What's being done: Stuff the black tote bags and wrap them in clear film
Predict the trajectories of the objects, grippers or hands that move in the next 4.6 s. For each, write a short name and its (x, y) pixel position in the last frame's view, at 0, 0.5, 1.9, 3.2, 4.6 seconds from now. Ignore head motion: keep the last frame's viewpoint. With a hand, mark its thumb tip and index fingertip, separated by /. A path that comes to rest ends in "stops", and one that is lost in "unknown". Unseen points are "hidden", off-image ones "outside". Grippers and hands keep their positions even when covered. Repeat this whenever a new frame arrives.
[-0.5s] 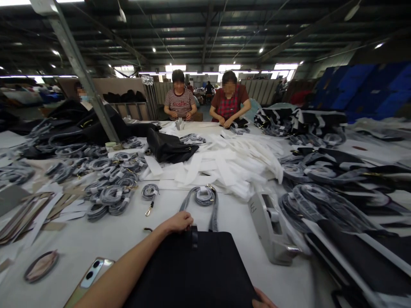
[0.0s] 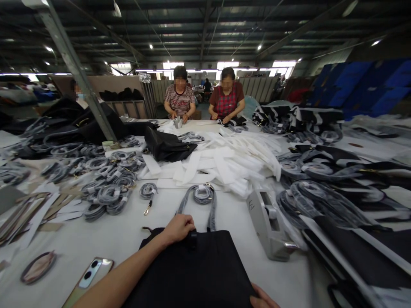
black tote bag: (191, 274) (193, 276) (191, 253) (183, 278) (185, 280)
left hand: (194, 227)/(193, 230) (185, 224)/(185, 229) unknown

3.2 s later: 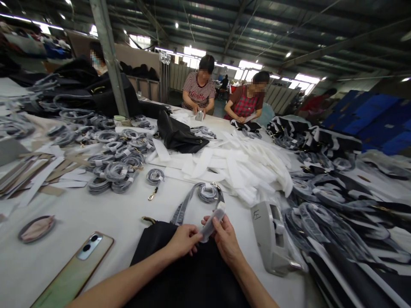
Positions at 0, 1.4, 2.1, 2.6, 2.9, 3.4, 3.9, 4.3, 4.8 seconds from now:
left hand: (205, 235)/(199, 241) (193, 244)/(194, 243) (200, 218)/(197, 223) (197, 242)/(196, 231) (196, 238)/(196, 234) (200, 225)/(196, 228) (200, 237)/(198, 238) (204, 238)/(203, 240) (203, 239)/(202, 229)
right hand: (213, 219)/(212, 214) (206, 234)/(202, 232) (198, 243)/(200, 236) (201, 241)/(196, 232) (202, 247)/(196, 236) (196, 224)/(201, 232) (201, 224)/(201, 233) (200, 220)/(198, 223) (196, 213)/(189, 221)

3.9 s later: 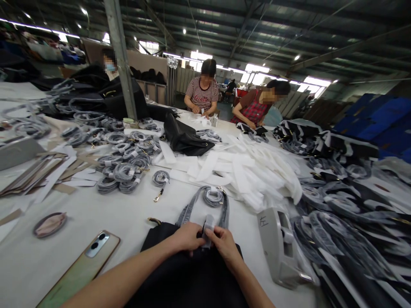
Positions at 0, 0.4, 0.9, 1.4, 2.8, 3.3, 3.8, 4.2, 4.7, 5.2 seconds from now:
black tote bag: (193, 278) (199, 284) (193, 285) (197, 276) (195, 272) (181, 227) (185, 243) (185, 256) (186, 261) (183, 263)
left hand: (206, 241)/(203, 243) (210, 243)/(209, 245) (208, 244)/(207, 233) (208, 227)/(203, 228) (149, 256)/(149, 236) unknown
right hand: (206, 228)/(206, 237) (206, 224)/(203, 227) (202, 217)/(195, 225) (244, 234)/(240, 230) (255, 266)/(253, 263) (175, 217)/(177, 215) (182, 215)/(184, 213) (187, 206)/(188, 205) (172, 223)/(183, 220) (175, 224)/(181, 222)

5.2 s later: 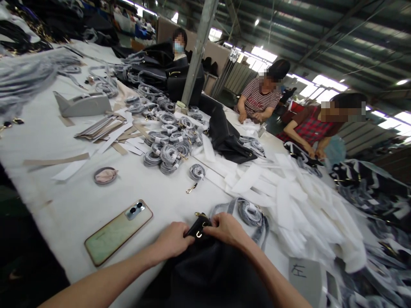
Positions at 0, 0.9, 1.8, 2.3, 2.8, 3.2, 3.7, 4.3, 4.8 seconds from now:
black tote bag: (209, 275) (208, 265) (208, 262) (211, 265) (214, 270) (210, 281) (217, 295) outside (200, 301)
left hand: (191, 238)/(187, 241) (202, 219)/(203, 218) (207, 225)/(207, 216) (212, 243)/(208, 232) (198, 273)/(198, 232) (170, 278)/(182, 262) unknown
right hand: (207, 229)/(214, 231) (212, 206)/(212, 205) (225, 211)/(219, 202) (207, 213)/(207, 222) (192, 211)/(199, 223) (195, 205)/(197, 202) outside outside/(281, 302) outside/(272, 281)

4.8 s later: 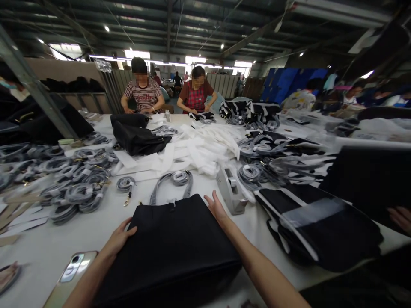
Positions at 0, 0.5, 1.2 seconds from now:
right hand: (215, 190)/(204, 196) (248, 239)/(229, 227) (221, 275)/(209, 242)

